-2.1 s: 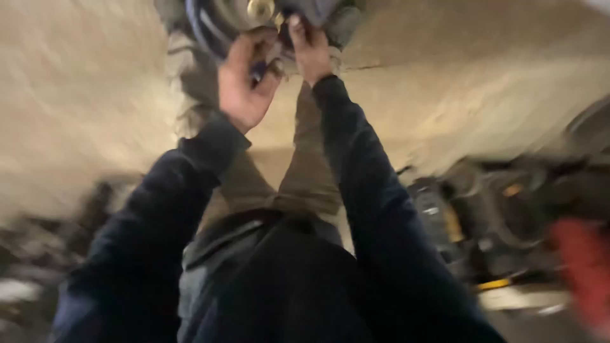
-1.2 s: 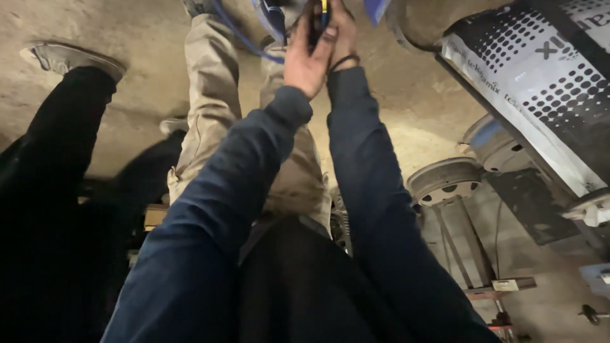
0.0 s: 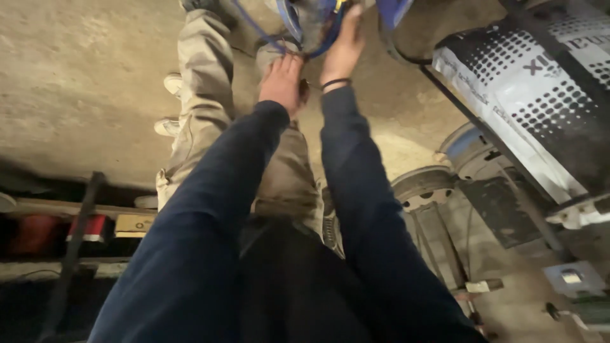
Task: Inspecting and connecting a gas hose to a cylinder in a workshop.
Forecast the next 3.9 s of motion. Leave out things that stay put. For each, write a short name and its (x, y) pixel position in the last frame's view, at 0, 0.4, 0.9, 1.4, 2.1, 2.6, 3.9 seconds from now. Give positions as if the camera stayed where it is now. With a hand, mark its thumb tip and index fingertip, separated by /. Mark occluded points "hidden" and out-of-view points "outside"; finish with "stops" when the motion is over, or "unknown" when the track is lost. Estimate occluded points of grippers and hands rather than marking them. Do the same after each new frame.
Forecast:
blue gas hose with yellow wing-nut fitting: (297, 55) (288, 46) (282, 73) (306, 67) (307, 71) (304, 68) (303, 76)
left hand: (304, 88)/(301, 57) (308, 94)/(300, 47) (319, 93)/(316, 60) (310, 89)/(311, 61) (310, 86)/(309, 67) (304, 77)/(306, 64) (300, 82)/(301, 79)
right hand: (351, 12)/(331, 18) (339, 15)/(350, 4) (348, 15)/(342, 12) (363, 1)/(337, 18) (357, 2)/(336, 19) (368, 6)/(346, 17) (348, 31)/(324, 39)

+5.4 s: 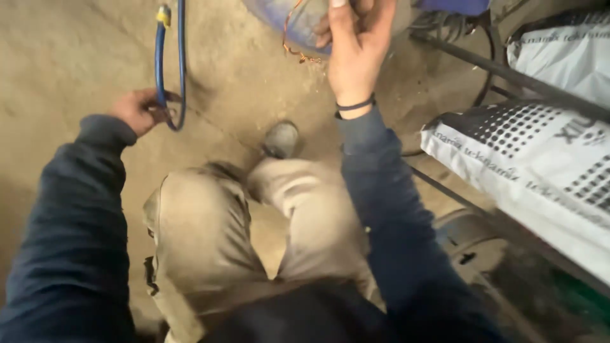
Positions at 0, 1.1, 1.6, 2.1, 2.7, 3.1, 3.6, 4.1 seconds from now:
blue gas hose with yellow wing-nut fitting: (174, 119) (192, 74) (202, 75) (162, 88) (167, 142) (167, 158) (178, 154) (182, 161)
left hand: (166, 116)/(174, 102) (206, 104)/(212, 91) (216, 108)/(224, 93) (171, 92)/(156, 46) (198, 174)/(205, 158) (216, 169)/(218, 161) (229, 163)/(231, 157) (241, 165)/(242, 154)

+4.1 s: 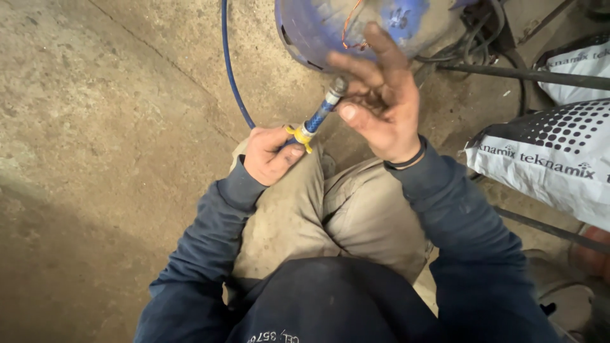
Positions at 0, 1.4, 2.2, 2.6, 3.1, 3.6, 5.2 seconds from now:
blue gas hose with yellow wing-nut fitting: (259, 131) (379, 108) (394, 126) (390, 140) (361, 130) (362, 118) (368, 124)
left hand: (303, 149)/(302, 143) (421, 199)/(431, 174) (410, 223)/(418, 195) (458, 34)/(450, 33) outside outside (388, 78)/(383, 99)
right hand: (348, 111)/(364, 40) (382, 179)/(383, 153) (363, 184)/(365, 165) (409, 97)/(396, 93) (399, 43)/(385, 55) (402, 24)/(389, 29) unknown

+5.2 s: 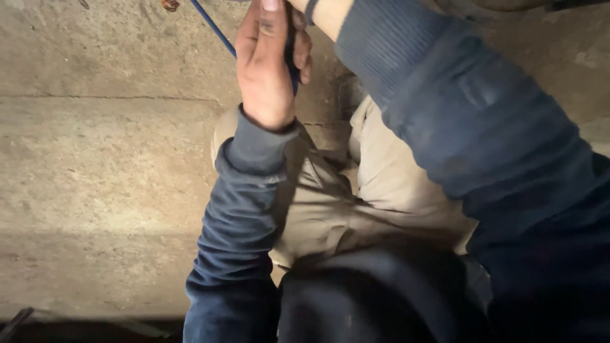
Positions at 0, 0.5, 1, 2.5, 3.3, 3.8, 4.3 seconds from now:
blue gas hose with yellow wing-nut fitting: (292, 76) (288, 56) (292, 48) outside outside outside outside
left hand: outside/(292, 23) (261, 1)/(292, 24) (262, 5)/(294, 28) outside outside outside outside

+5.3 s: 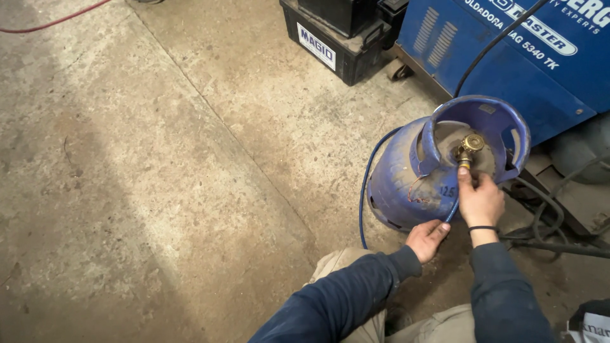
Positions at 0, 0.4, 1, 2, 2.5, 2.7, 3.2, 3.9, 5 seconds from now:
right hand: (460, 170)/(471, 175) (463, 169)/(470, 177) (477, 168)/(456, 176) (453, 174)/(475, 177) (464, 168)/(471, 178) (470, 166)/(467, 173) (456, 171)/(475, 172) (472, 168)/(454, 175) (463, 173)/(468, 183)

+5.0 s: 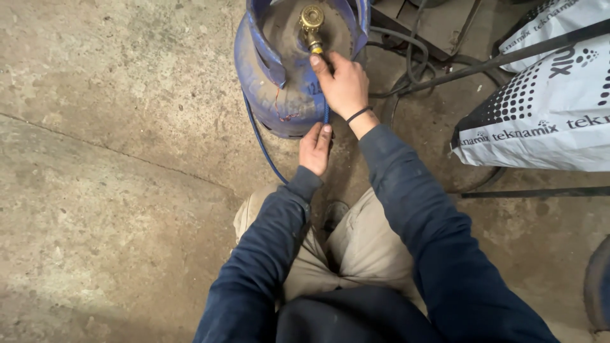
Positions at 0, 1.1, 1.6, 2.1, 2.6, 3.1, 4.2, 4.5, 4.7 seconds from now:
right hand: (311, 57)/(323, 64) (310, 53)/(317, 59) (312, 52)/(314, 62) (311, 52)/(314, 62) (316, 50)/(314, 60) (314, 52)/(322, 58) (325, 46)/(318, 57) (345, 40)/(341, 43) (332, 52)/(331, 48)

